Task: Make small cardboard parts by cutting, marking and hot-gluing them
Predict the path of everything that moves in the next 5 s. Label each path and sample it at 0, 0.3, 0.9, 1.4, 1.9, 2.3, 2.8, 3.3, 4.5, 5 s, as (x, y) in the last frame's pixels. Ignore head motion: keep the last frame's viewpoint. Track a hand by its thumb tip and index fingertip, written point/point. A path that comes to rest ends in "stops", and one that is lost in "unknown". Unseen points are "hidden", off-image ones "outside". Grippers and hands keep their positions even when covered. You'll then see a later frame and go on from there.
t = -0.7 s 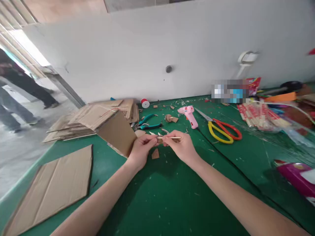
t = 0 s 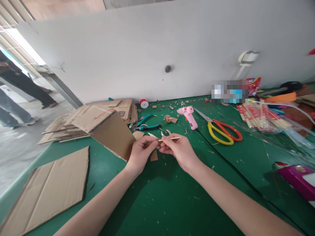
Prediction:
thin wooden stick: (170, 139) (168, 139) (170, 142) (165, 150) (165, 149) (165, 148) (170, 140) (169, 141) hidden hidden
left hand: (158, 141)/(157, 140) (157, 140)/(157, 140) (161, 144)/(160, 139) (159, 144)/(159, 142) (159, 142)/(159, 138) (160, 145)/(162, 138) (163, 146)/(163, 141) (160, 144)/(159, 141) (163, 150)/(163, 142) (160, 143)/(164, 139)
right hand: (161, 136)/(164, 141) (162, 138)/(163, 140) (162, 141)/(162, 144) (161, 148)/(158, 152) (161, 147)/(158, 150) (160, 147)/(162, 152) (164, 136)/(166, 142) (162, 136)/(164, 142) (163, 141)/(159, 139) (164, 140)/(165, 141)

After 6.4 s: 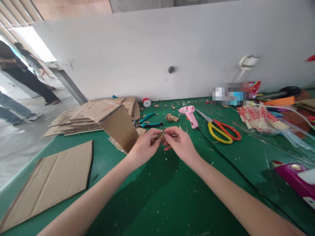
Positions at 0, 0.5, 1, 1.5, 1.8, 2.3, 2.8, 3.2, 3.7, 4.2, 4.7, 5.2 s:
small cardboard piece with hole: (163, 136) (162, 137) (161, 135) (161, 136) (160, 137) (161, 141) (160, 141) (158, 138) (164, 139) (166, 139) (168, 140) (168, 142)
small cardboard piece with hole: (161, 138) (161, 138) (160, 136) (160, 138) (159, 139) (159, 142) (159, 143) (156, 166) stops
left hand: (162, 139)/(165, 135) (159, 140)/(164, 135) (155, 138)/(161, 132) (159, 141)/(163, 134) (160, 139)/(164, 139) (163, 143)/(163, 141) (161, 142)/(160, 142) (159, 137)/(156, 137) (165, 142)/(166, 139) (166, 140)/(167, 139) (169, 144)/(171, 142) (168, 143)/(170, 142)
right hand: (164, 135)/(165, 133) (164, 136)/(161, 134) (164, 138)/(160, 133) (166, 137)/(163, 135) (164, 139)/(162, 137) (163, 142)/(159, 138) (163, 145)/(160, 142) (163, 143)/(159, 136) (165, 140)/(160, 136) (168, 141)/(165, 137) (173, 143)/(170, 147) (175, 142)/(173, 146)

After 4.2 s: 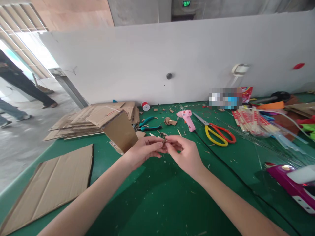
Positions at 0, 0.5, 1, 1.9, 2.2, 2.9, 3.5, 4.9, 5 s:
pink hot glue gun: (187, 118) (187, 118) (187, 118) (187, 118) (187, 118) (185, 132) (183, 147) stops
small cardboard piece with hole: (164, 142) (167, 143) (167, 145) (162, 150) (162, 150) (159, 151) stops
left hand: (164, 143)/(166, 143) (168, 147)/(169, 145) (166, 147)/(169, 145) (159, 151)/(163, 151) (157, 151)/(161, 149) (155, 157)/(160, 153) (154, 159)/(159, 155) (153, 157)/(161, 153) (153, 157)/(161, 152)
right hand: (167, 145)/(164, 141) (171, 146)/(168, 150) (173, 146)/(171, 149) (168, 152)/(165, 146) (176, 141)/(175, 136) unknown

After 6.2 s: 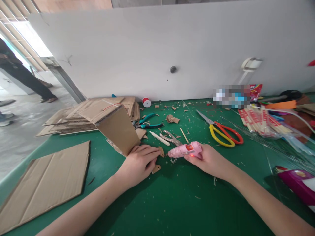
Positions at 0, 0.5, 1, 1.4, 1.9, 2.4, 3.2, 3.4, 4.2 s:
pink hot glue gun: (190, 150) (189, 149) (190, 149) (189, 149) (190, 147) (187, 147) (191, 147) (190, 147) (185, 145)
left hand: (155, 158)/(162, 154) (155, 158)/(163, 154) (155, 159)/(163, 153) (156, 159)/(164, 153) (155, 159)/(162, 154) (155, 159)/(161, 155) (161, 164)/(162, 154) stops
right hand: (186, 156)/(182, 155) (185, 154)/(189, 158) (186, 155)/(186, 156) (186, 155)/(185, 154) (186, 154)/(185, 154) (183, 153)/(183, 151) (187, 153)/(187, 153) (185, 153)/(186, 151) (181, 151)/(181, 150)

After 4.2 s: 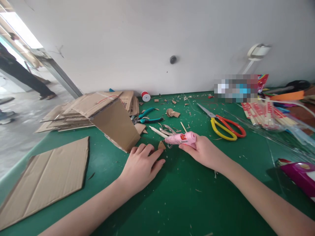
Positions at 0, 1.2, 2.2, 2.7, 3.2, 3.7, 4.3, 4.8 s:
pink hot glue gun: (185, 139) (189, 143) (190, 142) (187, 139) (189, 142) (191, 140) (184, 145) (187, 146)
left hand: (162, 160)/(162, 151) (161, 159)/(163, 150) (161, 159)/(163, 150) (161, 159)/(162, 151) (160, 159)/(162, 151) (158, 158)/(157, 148) (155, 156)/(155, 153) (152, 154)/(154, 136)
right hand: (181, 145)/(181, 144) (185, 150)/(185, 149) (187, 149)/(187, 149) (183, 144)/(186, 147) (186, 148)/(189, 151) (187, 148)/(187, 148) (181, 152)/(179, 152) (184, 153)/(186, 154)

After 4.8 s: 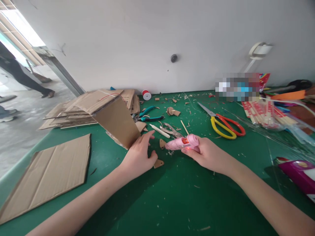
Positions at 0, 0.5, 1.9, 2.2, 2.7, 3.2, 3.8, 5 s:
pink hot glue gun: (187, 143) (188, 142) (190, 139) (190, 138) (190, 140) (190, 139) (191, 137) (206, 123)
small cardboard piece with hole: (163, 144) (163, 144) (163, 142) (163, 142) (163, 142) (163, 142) (163, 141) (160, 138)
left hand: (152, 151)/(155, 133) (159, 150)/(168, 137) (160, 149)/(165, 141) (159, 149)/(165, 140) (160, 148)/(166, 135) (160, 148)/(166, 135) (160, 147)/(166, 134) (154, 134)/(156, 127)
right hand: (183, 150)/(185, 151) (184, 149)/(186, 151) (187, 146)/(188, 147) (187, 145)/(189, 146) (186, 147)/(188, 148) (187, 146)/(188, 147) (188, 144)/(189, 145) (210, 121)/(222, 107)

